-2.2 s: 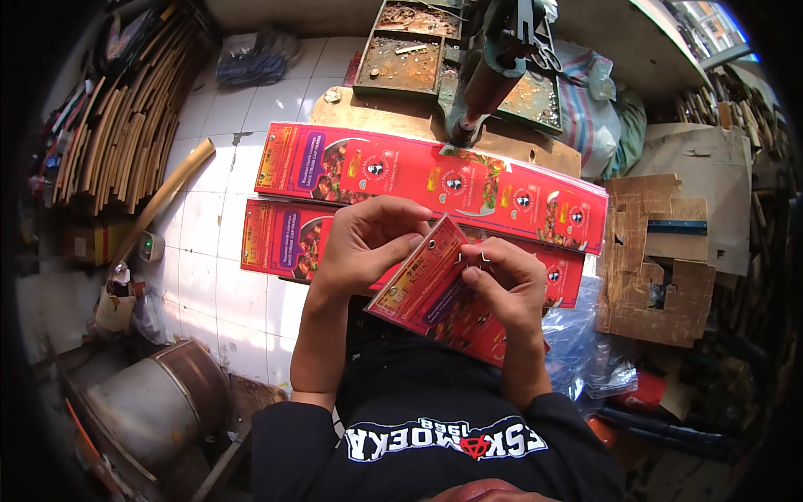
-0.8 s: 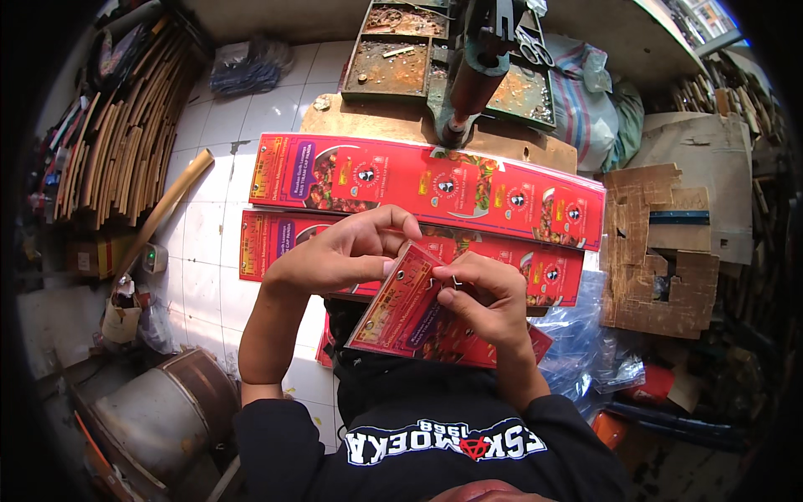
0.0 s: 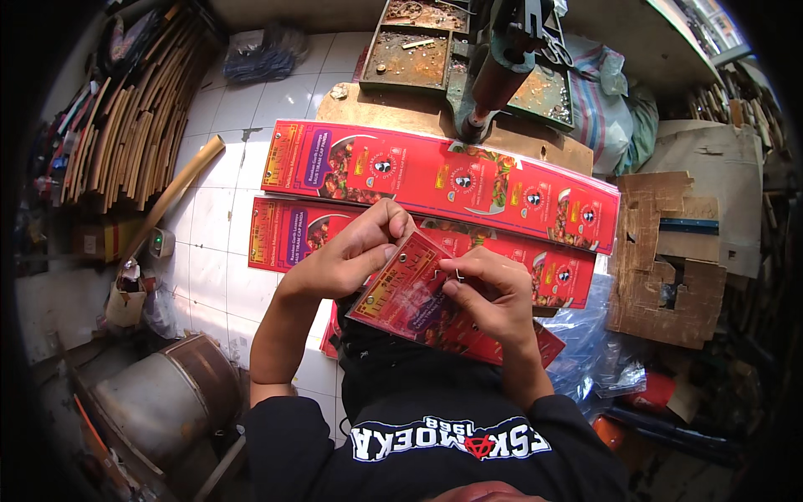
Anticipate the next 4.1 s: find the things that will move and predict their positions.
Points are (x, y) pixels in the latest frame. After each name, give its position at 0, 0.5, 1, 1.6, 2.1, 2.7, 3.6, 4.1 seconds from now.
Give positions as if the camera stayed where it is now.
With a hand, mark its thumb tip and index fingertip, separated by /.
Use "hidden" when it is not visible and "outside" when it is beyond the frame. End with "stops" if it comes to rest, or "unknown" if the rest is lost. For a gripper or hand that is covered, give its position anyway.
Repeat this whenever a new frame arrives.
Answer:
long red printed display card: (444, 312) (444, 315) (464, 300) (494, 275) (485, 265) (482, 266) (480, 279) (481, 278)
small thin metal tool: (450, 274) (445, 271) (479, 254) (532, 225) (478, 255) (471, 263) (512, 251) (522, 246)
left hand: (396, 256)/(397, 236) (381, 253)/(391, 245) (199, 191)/(188, 164) (447, 256)/(448, 223) (448, 261)/(443, 220) (447, 269)/(442, 224) (422, 253)/(419, 219) (252, 245)/(237, 238)
right hand: (450, 285)/(444, 263) (447, 286)/(440, 265) (471, 269)/(469, 245) (521, 236)/(531, 215) (475, 252)/(479, 231) (475, 255)/(471, 235) (500, 263)/(503, 241) (507, 257)/(510, 234)

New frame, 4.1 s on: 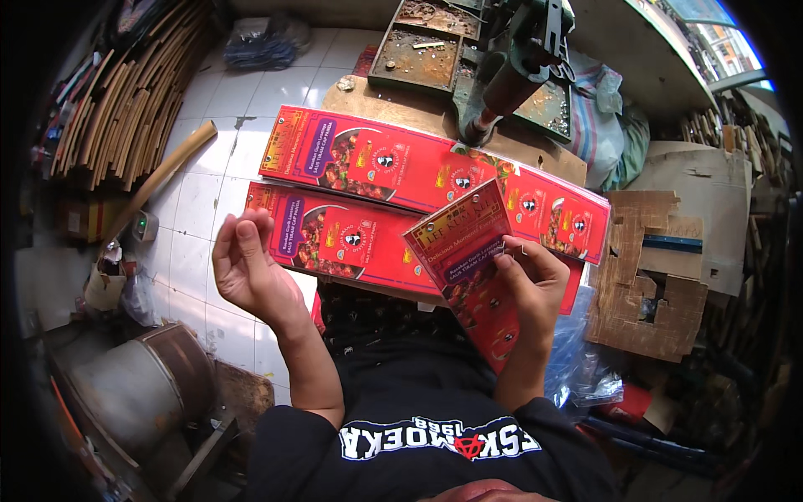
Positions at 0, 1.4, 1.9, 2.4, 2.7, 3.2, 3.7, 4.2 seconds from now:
long red printed display card: (474, 279) (471, 248) (470, 249) (443, 263) (440, 264) (434, 268) (425, 279) (421, 282)
small thin metal tool: (516, 250) (516, 221) (517, 221) (474, 233) (470, 235) (464, 237) (452, 247) (452, 251)
left hand: (249, 229)/(234, 220) (448, 242)/(428, 219) (278, 220)/(273, 208) (362, 226)/(369, 209) (352, 224)/(374, 207) (321, 210)/(363, 210) (339, 229)/(349, 236) (342, 237)/(348, 239)
right hand: (500, 260)/(505, 238) (499, 231)/(507, 207) (502, 230)/(509, 208) (463, 244)/(468, 222) (458, 247)/(463, 224) (455, 247)/(458, 225) (442, 256)/(444, 232) (440, 262)/(442, 236)

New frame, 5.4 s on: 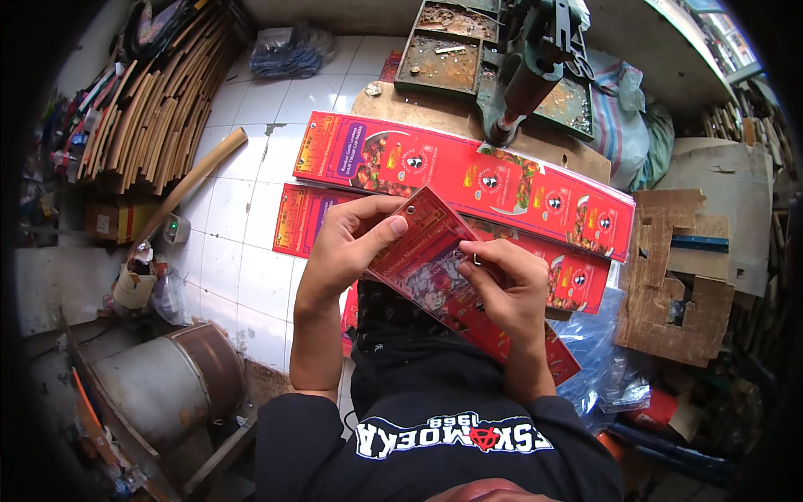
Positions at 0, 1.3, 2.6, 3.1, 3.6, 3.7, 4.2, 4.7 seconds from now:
long red printed display card: (452, 284) (473, 188) (467, 175) stops
long red printed display card: (487, 236) (487, 236) (451, 252) (451, 258) (443, 279) (447, 289) (477, 287) (464, 290)
small thin metal tool: (469, 259) (566, 256) hidden hidden hidden hidden (500, 247) (487, 233)
left hand: (402, 219)/(413, 203) (298, 151)/(285, 132) (281, 218)/(273, 209) (269, 221)/(271, 214) (262, 260)/(275, 219) (280, 260)/(296, 217) (420, 248)/(435, 194) (438, 272)/(450, 204)
right hand: (465, 270)/(465, 245) (557, 257)/(558, 247) (604, 276)/(609, 270) (611, 278)/(614, 272) (631, 289)/(635, 284) (627, 282)/(633, 274) (492, 249)/(502, 228) (482, 237)/(490, 218)

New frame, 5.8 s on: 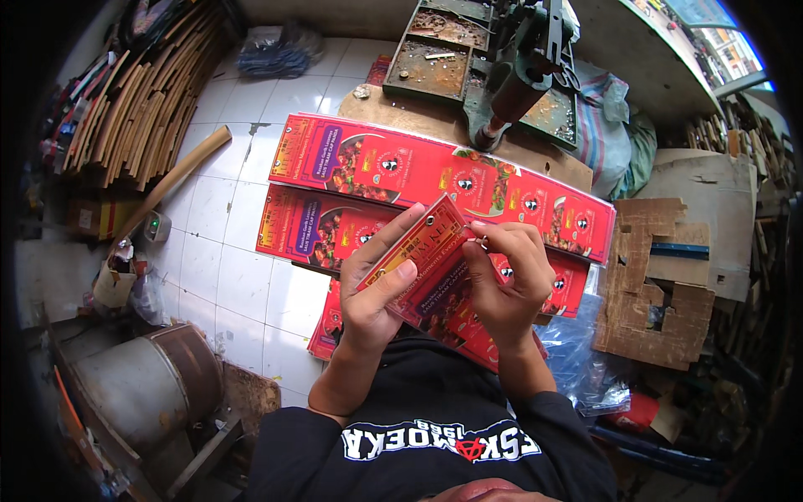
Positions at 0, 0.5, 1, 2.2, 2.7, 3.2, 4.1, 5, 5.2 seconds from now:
long red printed display card: (445, 289) (445, 290) (440, 292) (450, 291) (443, 304) (442, 303) (437, 310) (443, 299) (445, 294)
small thin metal tool: (479, 240) (470, 240) (457, 238) (469, 245) (453, 252) (449, 254) (449, 262) (456, 253) (463, 245)
left hand: (407, 267)/(416, 205) (410, 275)/(422, 207) (416, 276)/(425, 207) (392, 249)/(404, 210) (378, 232)/(391, 217) (391, 231)/(394, 217) (394, 233)/(378, 237) (193, 231)/(185, 216) (197, 240)/(174, 226)
right hand: (472, 242)/(478, 224) (462, 244)/(472, 222) (459, 239)/(461, 217) (460, 258)/(463, 237) (448, 268)/(446, 247) (445, 268)/(443, 247) (443, 278)/(441, 257) (451, 268)/(450, 248) (459, 260)/(460, 239)

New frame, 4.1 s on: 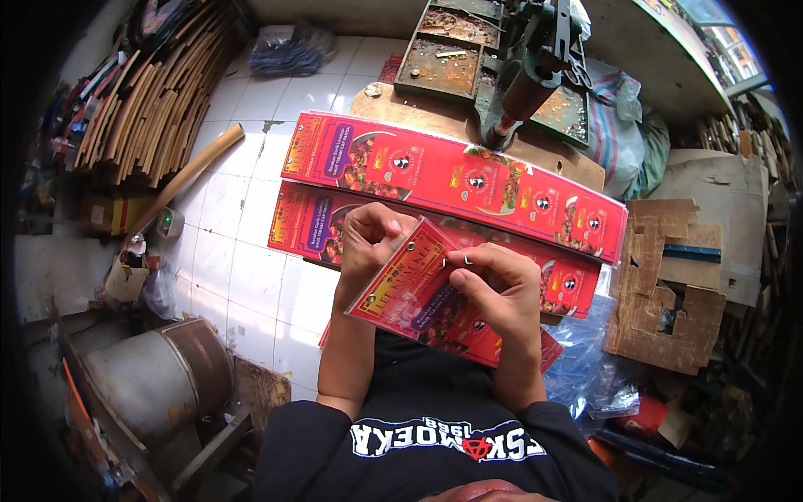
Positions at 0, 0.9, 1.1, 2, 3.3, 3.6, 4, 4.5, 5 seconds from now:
long red printed display card: (447, 307) (453, 297) (455, 292) (483, 278) (474, 284) (474, 283) (487, 282) stops
small thin metal tool: (459, 260) (466, 251) (474, 244) (467, 252) (493, 229) (496, 229) (516, 227) (479, 262) (470, 272)
left hand: (405, 231)/(389, 234) (206, 226)/(198, 212) (209, 235)/(187, 222) (434, 257)/(436, 222) (433, 240)/(415, 219) (371, 220)/(376, 228) (437, 275)/(440, 228) (449, 271)/(443, 235) (450, 277)/(441, 235)
right hand: (454, 276)/(452, 254) (461, 266)/(461, 245) (470, 258)/(470, 237) (466, 252)/(473, 233) (486, 242)/(491, 222) (491, 238)/(496, 218) (502, 238)/(509, 218) (473, 263)/(486, 246) (470, 269)/(481, 250)

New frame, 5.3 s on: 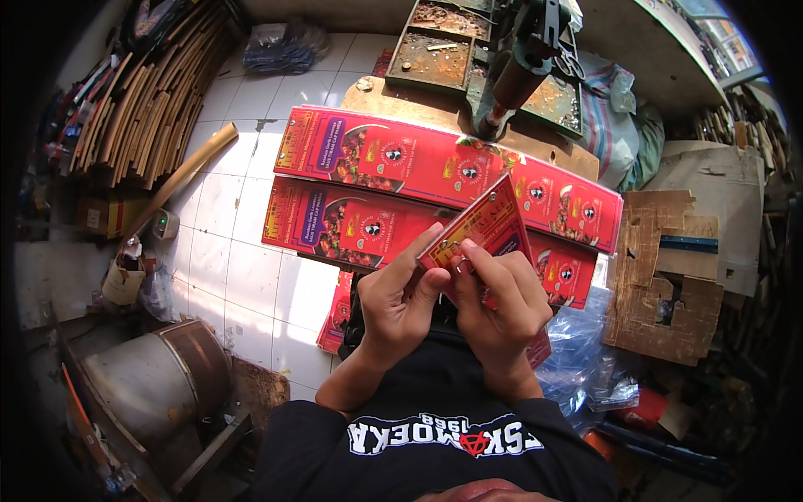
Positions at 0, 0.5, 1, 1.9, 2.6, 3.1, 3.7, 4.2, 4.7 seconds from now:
small thin metal tool: (458, 264) (450, 266) (449, 259) (490, 240) (489, 239) (453, 245) (460, 251) stops
left hand: (447, 270)/(431, 225) (442, 269)/(426, 224) (436, 271)/(424, 229) (431, 252)/(434, 222) (422, 245)/(430, 221) (425, 252)/(423, 218) stops
right hand: (463, 261)/(472, 242) (455, 262)/(465, 242) (457, 261)/(463, 240) (480, 249)/(495, 230) (484, 254)/(498, 233) (462, 256)/(472, 246) (455, 256)/(466, 235) stops

